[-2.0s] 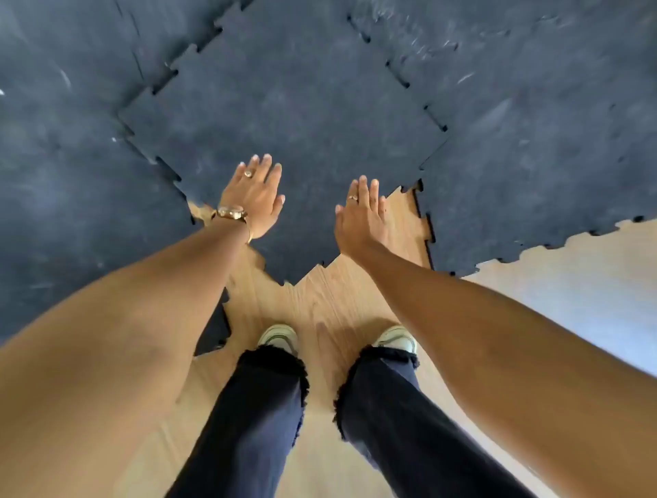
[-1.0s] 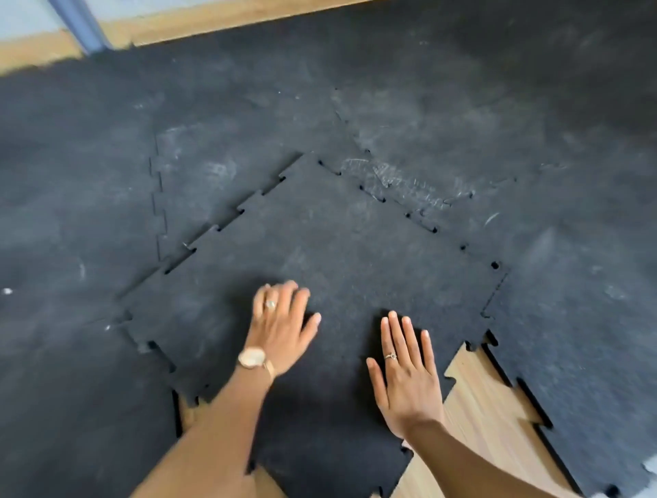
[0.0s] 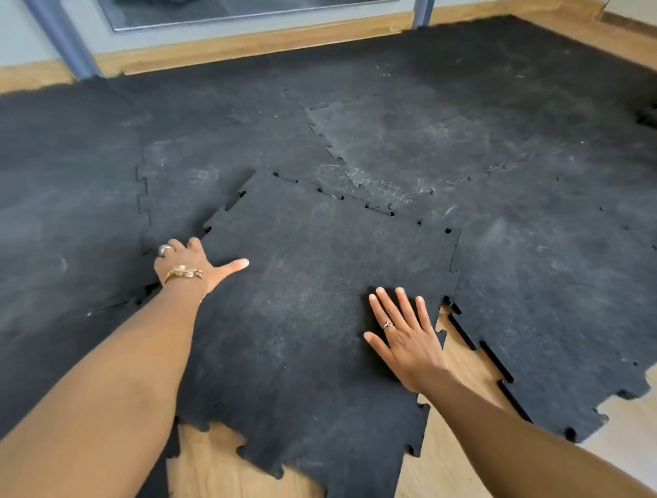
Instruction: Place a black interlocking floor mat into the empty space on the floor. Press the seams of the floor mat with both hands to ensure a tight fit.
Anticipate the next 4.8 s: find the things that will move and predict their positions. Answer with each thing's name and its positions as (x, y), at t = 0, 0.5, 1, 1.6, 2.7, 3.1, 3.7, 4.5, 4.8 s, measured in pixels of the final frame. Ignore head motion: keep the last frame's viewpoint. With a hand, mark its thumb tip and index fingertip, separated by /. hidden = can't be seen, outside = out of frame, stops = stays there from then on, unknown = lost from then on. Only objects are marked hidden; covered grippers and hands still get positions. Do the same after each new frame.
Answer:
black interlocking floor mat: (313, 298) (313, 347) (316, 377) (303, 370) (306, 365) (297, 356) (299, 364) (335, 365) (334, 349)
left hand: (247, 262)/(189, 253) (222, 333)/(168, 323) (215, 400)/(158, 429) (202, 425)/(139, 470) (364, 327)/(334, 295) (362, 322)/(339, 247) (361, 320)/(342, 260) (476, 362)/(503, 353) (500, 382)/(508, 346)
right hand: (370, 333)/(378, 293) (398, 350)/(477, 346) (413, 327)/(461, 341) (393, 312)/(444, 314) (409, 303)/(448, 276) (410, 301)/(425, 270) (414, 299)/(438, 274) (460, 404)/(520, 399) (455, 414)/(510, 403)

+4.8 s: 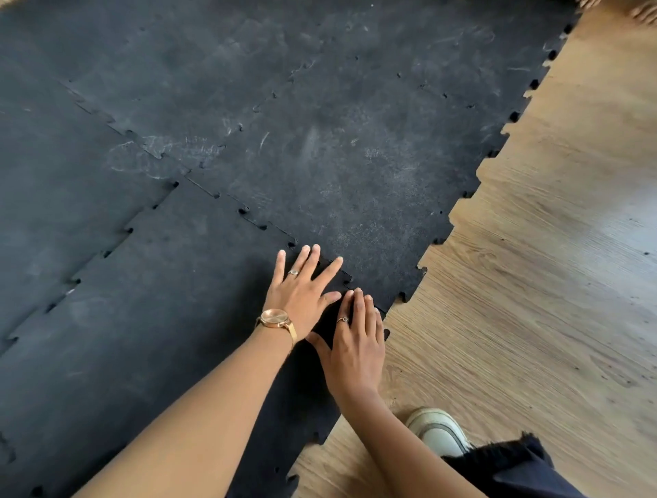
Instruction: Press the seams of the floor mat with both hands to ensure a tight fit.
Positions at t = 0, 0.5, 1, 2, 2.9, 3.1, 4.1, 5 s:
black interlocking floor mat: (159, 352) (162, 354) (166, 359) (167, 358) (174, 360) (171, 360) (167, 344) (162, 334)
left hand: (337, 287)/(337, 253) (329, 283)/(334, 250) (315, 295)/(321, 249) (184, 286)/(139, 281) (181, 280)/(139, 276) (184, 282)/(141, 277) (158, 256)/(110, 252) (159, 256)/(112, 253)
right hand: (310, 333)/(353, 298) (309, 326)/(349, 285) (326, 328)/(350, 270) (300, 328)/(318, 266) (187, 193)/(206, 140) (169, 201)/(173, 157) (106, 157)/(109, 118) (102, 152)/(109, 109)

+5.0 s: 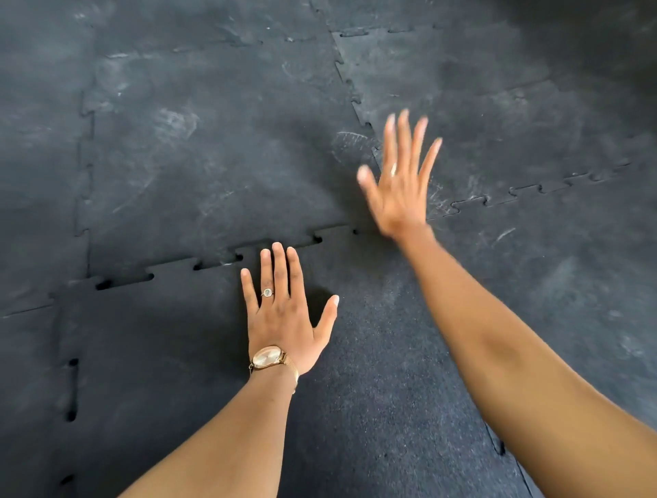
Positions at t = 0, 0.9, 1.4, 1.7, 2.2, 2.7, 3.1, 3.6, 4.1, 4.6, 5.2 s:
black interlocking floor mat: (282, 390) (292, 393) (302, 384) (305, 382) (310, 384) (326, 368) (317, 372) (307, 379) stops
left hand: (332, 295)/(288, 252) (331, 293)/(285, 253) (238, 304)/(197, 269) (237, 305)/(196, 270) (238, 306)/(197, 270) (197, 330)/(154, 290) (164, 346)/(118, 304) (166, 343)/(122, 302) (165, 345)/(119, 303) (163, 343)/(121, 303) (119, 350)/(74, 319)
right hand: (361, 151)/(397, 110) (297, 188)/(316, 158) (295, 190)/(315, 161) (266, 108)/(304, 85) (283, 186)/(315, 161) (280, 186)/(314, 161) (283, 181)/(309, 161) (195, 207)/(228, 170) (199, 210)/(233, 177) (149, 224)/(166, 189) (146, 226)/(166, 192)

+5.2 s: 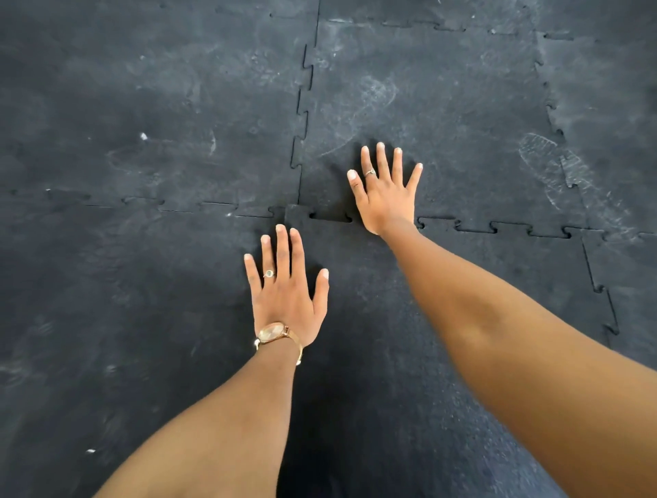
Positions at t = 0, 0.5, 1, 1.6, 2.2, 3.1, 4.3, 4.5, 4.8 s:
black interlocking floor mat: (433, 351) (453, 355) stops
left hand: (320, 269)/(290, 234) (321, 269)/(268, 241) (227, 301)/(172, 319) (228, 296)/(174, 315) (228, 299)/(176, 316) (227, 384)/(207, 341) (205, 396)/(206, 353) stops
right hand: (353, 175)/(368, 150) (304, 177)/(321, 151) (302, 178)/(319, 152) (257, 196)/(290, 159) (262, 237)/(291, 197) (243, 299)/(271, 253) (230, 361)/(270, 317) (232, 364)/(272, 320) (222, 418)/(286, 369)

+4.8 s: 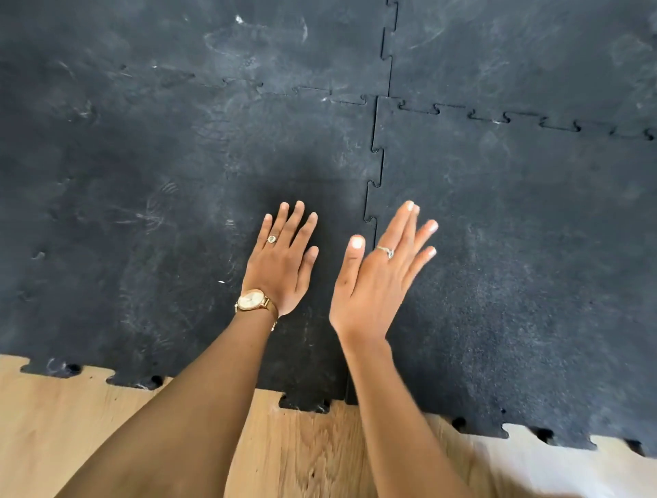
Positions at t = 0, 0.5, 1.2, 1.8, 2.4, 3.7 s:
left hand: (312, 246)/(309, 215) (311, 246)/(309, 215) (308, 247)/(287, 238) (311, 246)/(292, 215) (312, 247)/(291, 215) (345, 331)/(323, 279)
right hand: (360, 234)/(406, 207) (335, 287)/(377, 254) (335, 216)/(372, 183) (342, 200)/(358, 166) (339, 201)/(374, 172) (368, 299)/(388, 260)

